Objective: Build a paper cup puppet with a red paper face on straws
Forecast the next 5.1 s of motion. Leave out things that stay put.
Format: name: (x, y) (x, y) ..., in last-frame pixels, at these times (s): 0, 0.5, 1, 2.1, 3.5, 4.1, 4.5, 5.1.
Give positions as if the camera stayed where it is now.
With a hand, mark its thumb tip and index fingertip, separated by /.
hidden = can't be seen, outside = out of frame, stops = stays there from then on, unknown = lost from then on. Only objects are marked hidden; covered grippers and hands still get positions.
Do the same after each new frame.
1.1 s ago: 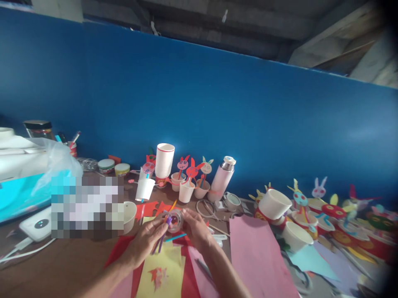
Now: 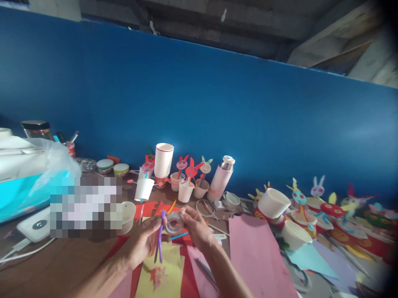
left hand: (163, 220)/(166, 221) (162, 217)/(163, 219) (164, 222)/(167, 226) (164, 219)/(167, 225) (166, 222)/(170, 225) (166, 220)/(168, 226) (169, 226)/(173, 231) (168, 223)/(171, 229)
right hand: (181, 213)/(182, 218) (182, 222)/(180, 218) (181, 221)/(181, 221) (180, 218)/(180, 216) (180, 215)/(180, 217) (179, 223)/(179, 221) stops

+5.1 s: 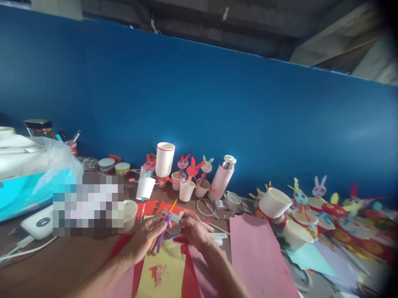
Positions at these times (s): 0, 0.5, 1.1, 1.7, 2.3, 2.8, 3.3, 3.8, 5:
clear tape roll: (174, 223) (174, 222) (175, 224) (174, 224) (176, 227) (175, 226) (176, 229) (173, 226) (173, 234)
right hand: (181, 222)/(181, 219) (182, 221)/(180, 219) (181, 223)/(181, 219) (183, 222)/(181, 219) (183, 223)/(183, 221) (182, 222)/(181, 219) (182, 224)/(182, 220) (183, 219)/(180, 220) (180, 225)/(184, 230)

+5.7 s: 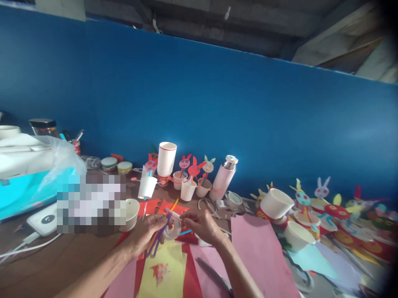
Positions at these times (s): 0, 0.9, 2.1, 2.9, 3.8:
clear tape roll: (172, 226) (172, 228) (172, 229) (177, 219) (180, 223)
left hand: (171, 217)/(173, 225) (169, 218)/(173, 224) (169, 219)/(169, 225) (173, 218)/(174, 227) (173, 225)/(173, 233)
right hand: (185, 220)/(180, 221) (185, 219)/(183, 223) (185, 220)/(180, 221) (180, 210)/(183, 210) (193, 206)/(189, 207)

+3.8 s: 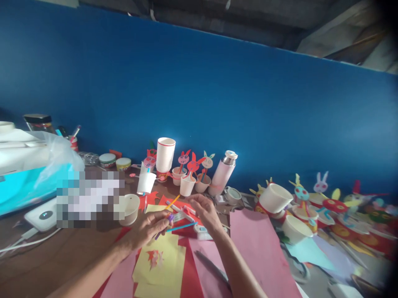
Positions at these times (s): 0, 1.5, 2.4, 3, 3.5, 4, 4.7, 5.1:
clear tape roll: (178, 218) (180, 227) (180, 226) (179, 220) (177, 215) stops
bundle of purple and orange straws: (164, 227) (165, 235) (165, 234) (165, 232) (167, 226) (167, 226) (166, 228) (161, 229)
left hand: (171, 220)/(171, 228) (174, 230)/(173, 240) (173, 230)/(171, 241) (173, 226)/(174, 234) (174, 222)/(177, 228) (174, 223)/(178, 228) (174, 223)/(178, 227) (168, 218)/(170, 226)
right hand: (191, 201)/(188, 202) (183, 226)/(179, 225) (187, 224)/(180, 225) (187, 218)/(179, 214) (184, 211)/(183, 213) (185, 212)/(186, 217) (185, 213)/(187, 218) (189, 209)/(190, 213)

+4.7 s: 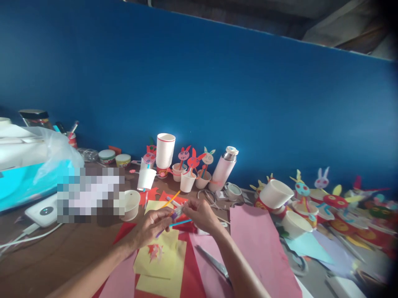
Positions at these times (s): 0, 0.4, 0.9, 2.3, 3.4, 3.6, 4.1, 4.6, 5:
clear tape roll: (179, 212) (177, 212) (174, 218) (180, 216) (187, 215) (186, 214) (188, 208) (191, 225) (183, 231)
bundle of purple and orange straws: (167, 223) (162, 224) (156, 227) (158, 232) (177, 230) (176, 229) (172, 227) (165, 228) (165, 227)
left hand: (174, 219)/(179, 223) (169, 214)/(171, 221) (161, 211)/(162, 217) (165, 210)/(167, 217) (183, 230)/(188, 240) (183, 228)/(187, 238) (180, 221)/(185, 228) (175, 212)/(175, 224) (176, 215)/(174, 226)
right hand: (185, 209)/(187, 214) (189, 205)/(190, 208) (186, 207)/(183, 203) (187, 197)/(185, 200) (196, 194)/(194, 198) (197, 193)/(195, 197) (204, 189)/(201, 193) (187, 199)/(186, 201) (179, 210)/(176, 212)

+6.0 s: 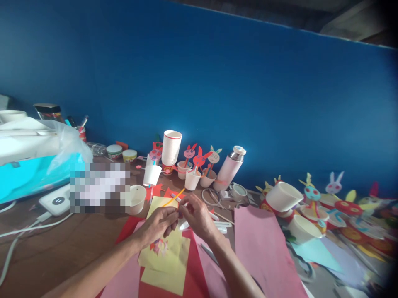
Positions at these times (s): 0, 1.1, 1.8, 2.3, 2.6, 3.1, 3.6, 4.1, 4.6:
clear tape roll: (184, 225) (181, 216) (188, 222) (187, 229) (186, 236) (186, 237) (183, 235) (189, 230) (186, 230)
bundle of purple and orange straws: (169, 225) (168, 217) (167, 218) (166, 231) (163, 238) (164, 240) (164, 236) (169, 226) (171, 215)
left hand: (181, 211)/(177, 225) (179, 207)/(173, 220) (177, 206)/(177, 217) (175, 216)/(177, 227) (174, 221)/(173, 237) (174, 225)/(173, 243) (174, 220)/(174, 238) (179, 210)/(183, 214) (180, 214)/(184, 213)
right hand: (184, 208)/(180, 210) (188, 197)/(182, 199) (179, 207)/(176, 205) (181, 221)/(176, 204) (179, 230)/(171, 213) (179, 230)/(175, 226) (178, 227)/(173, 223) (184, 217)/(180, 215) (182, 212)/(179, 208)

